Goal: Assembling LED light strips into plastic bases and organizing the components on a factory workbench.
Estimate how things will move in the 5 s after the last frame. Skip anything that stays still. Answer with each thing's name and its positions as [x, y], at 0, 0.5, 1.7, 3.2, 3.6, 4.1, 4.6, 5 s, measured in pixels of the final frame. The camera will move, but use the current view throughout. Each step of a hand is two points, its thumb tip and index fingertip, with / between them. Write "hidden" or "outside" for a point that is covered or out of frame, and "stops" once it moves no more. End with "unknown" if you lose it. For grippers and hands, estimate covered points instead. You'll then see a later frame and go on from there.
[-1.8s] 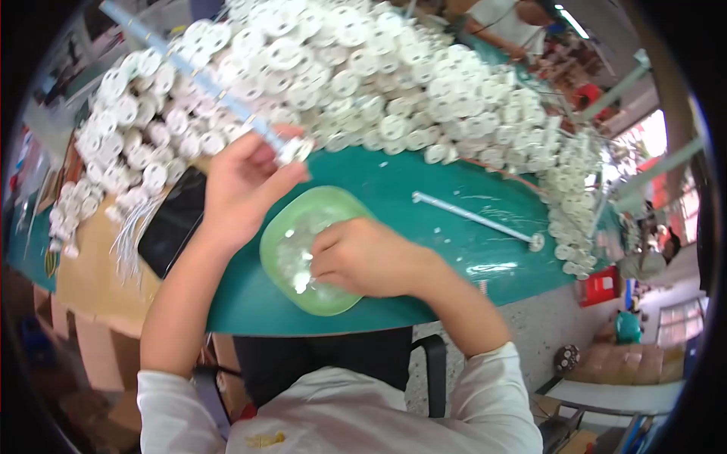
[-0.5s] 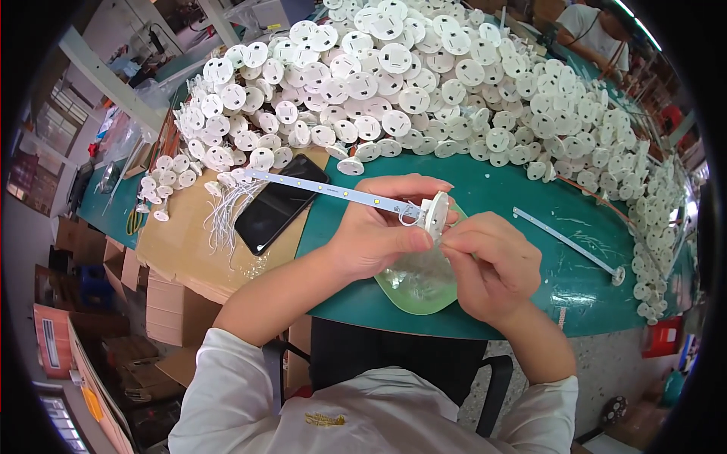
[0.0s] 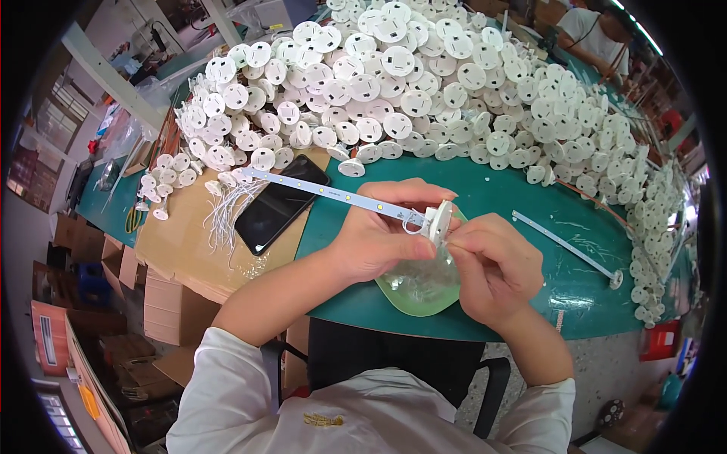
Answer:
LED strip with round white base: [349, 199] [335, 182] [338, 145] hidden hidden hidden hidden hidden
LED strip with round white base: [569, 246] [569, 246] [569, 246] [569, 246] [569, 246] [569, 246] [613, 131] [438, 62]
left hand: [425, 259]/[448, 195] [433, 239]/[443, 181] [458, 225]/[465, 180] [402, 155]/[389, 160] [402, 178]/[388, 189] [406, 180]/[393, 189] [438, 249]/[449, 216] [431, 219]/[457, 215]
right hand: [450, 245]/[457, 238] [454, 228]/[456, 219] [469, 217]/[467, 213] [511, 179]/[497, 172] [483, 194]/[485, 204] [602, 269]/[600, 240] [553, 234]/[560, 225] [435, 165]/[441, 147]

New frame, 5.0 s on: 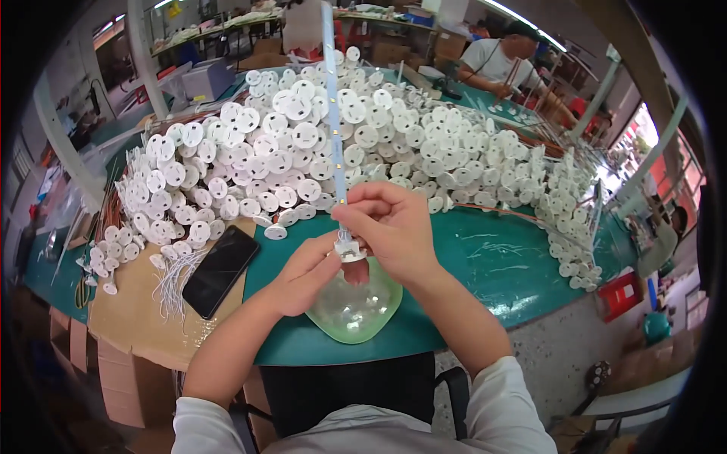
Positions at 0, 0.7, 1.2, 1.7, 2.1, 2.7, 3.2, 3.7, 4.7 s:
LED strip with round white base: [335, 131] [334, 150] [241, 176] [202, 223] [210, 220] [240, 242] [248, 254] [251, 250] [139, 158]
left hand: [343, 258]/[365, 252] [332, 234]/[353, 249] [270, 205]/[279, 157] [288, 190]/[287, 165] [314, 218]/[305, 174] [329, 275]/[333, 207] [335, 297]/[337, 227] [335, 296]/[336, 229] [252, 224]/[240, 196]
right hand: [339, 217]/[342, 202] [357, 241]/[352, 233] [358, 255]/[356, 242] [354, 293]/[350, 290] [354, 264]/[347, 262] [363, 246]/[362, 240] [352, 266]/[353, 260] [349, 260]/[348, 253] [384, 229]/[377, 220]

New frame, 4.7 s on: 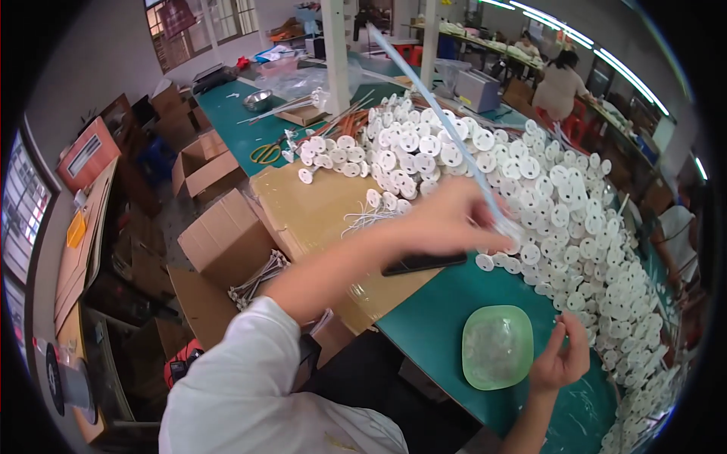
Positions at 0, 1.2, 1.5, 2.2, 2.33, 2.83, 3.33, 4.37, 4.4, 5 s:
orange-backed LED strip with round white base: [609, 371] [609, 371] [609, 371] [591, 378] [595, 385] [609, 306] [562, 233] [519, 224] [518, 223] [504, 209]
left hand: [502, 250]/[501, 221] [402, 308]/[403, 303] [404, 307]/[401, 311] [404, 309]/[401, 314] [412, 313]/[411, 317] [555, 354]/[575, 321] [538, 297]/[552, 297] [548, 294]/[548, 300] [550, 297]/[545, 304] [533, 321]/[539, 304]
right hand: [562, 325]/[566, 316] [543, 427]/[542, 430] [551, 429]/[553, 433] [612, 388]/[610, 396] [621, 393]/[619, 401] [672, 307]/[684, 299] [523, 319]/[534, 314] [501, 353]/[501, 349] [504, 351]/[504, 346] [543, 324]/[547, 308]

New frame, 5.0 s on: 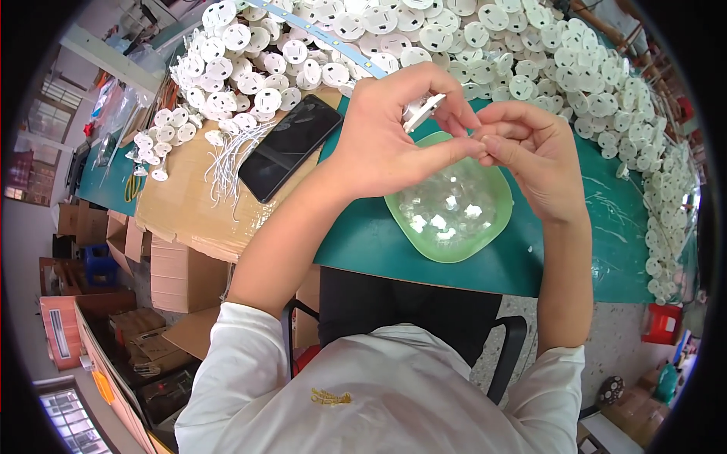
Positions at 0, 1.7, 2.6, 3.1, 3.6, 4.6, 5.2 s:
orange-backed LED strip with round white base: [318, 34] [310, 26] [307, 111] [263, 81] [161, 58] hidden hidden
LED strip with round white base: [644, 203] [644, 203] [644, 203] [644, 203] [644, 203] [644, 203] [637, 168]
left hand: [467, 142]/[457, 115] [462, 147]/[452, 128] [450, 183]/[457, 121] [440, 119]/[426, 93] [214, 117]/[217, 114] [231, 17]/[227, 5] [467, 128]/[456, 129]
right hand: [488, 138]/[479, 113] [488, 138]/[490, 133] [466, 152]/[468, 151] [487, 143]/[487, 127] [567, 219]/[567, 214] [566, 231]/[570, 232] [634, 170]/[644, 167]

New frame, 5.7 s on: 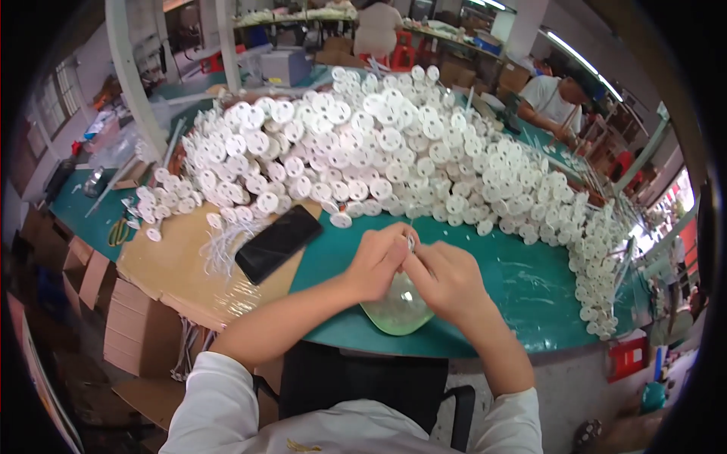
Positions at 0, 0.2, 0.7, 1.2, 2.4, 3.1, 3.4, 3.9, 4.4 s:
LED strip with round white base: [409, 238] [354, 162] [377, 158] [362, 172] [310, 262] [344, 247] [340, 245] [336, 254] [335, 239]
left hand: [409, 239]/[413, 252] [396, 225]/[412, 262] [395, 229]/[393, 272] [416, 217]/[418, 220] [410, 256]/[419, 208] [412, 292]/[427, 240] [416, 291]/[431, 242] [422, 296]/[434, 246] [417, 282]/[426, 236]
right hand: [424, 268]/[411, 260] [418, 264]/[411, 255] [408, 274]/[398, 268] [424, 238]/[424, 230] [435, 267]/[435, 261] [431, 269]/[434, 266] [430, 276]/[430, 267] [434, 271]/[436, 267] [430, 266]/[432, 259]

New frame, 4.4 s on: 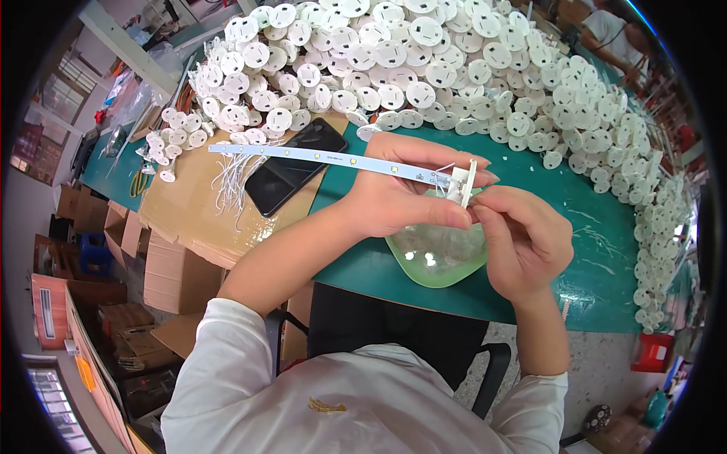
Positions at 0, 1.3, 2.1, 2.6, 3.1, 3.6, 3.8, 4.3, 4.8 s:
LED strip with round white base: [350, 161] [355, 147] [187, 98] [157, 93] hidden hidden hidden hidden hidden
left hand: [461, 228]/[480, 163] [428, 185]/[445, 149] [260, 104]/[239, 124] [171, 116]/[161, 120] [300, 100]/[286, 125] [457, 105]/[444, 125] [464, 122]/[444, 140] [461, 110]/[442, 133] [467, 117]/[454, 139]
right hand: [482, 206]/[485, 198] [468, 193]/[475, 189] [502, 157]/[501, 158] [513, 153]/[512, 157] [483, 162]/[489, 171] outside outside outside outside

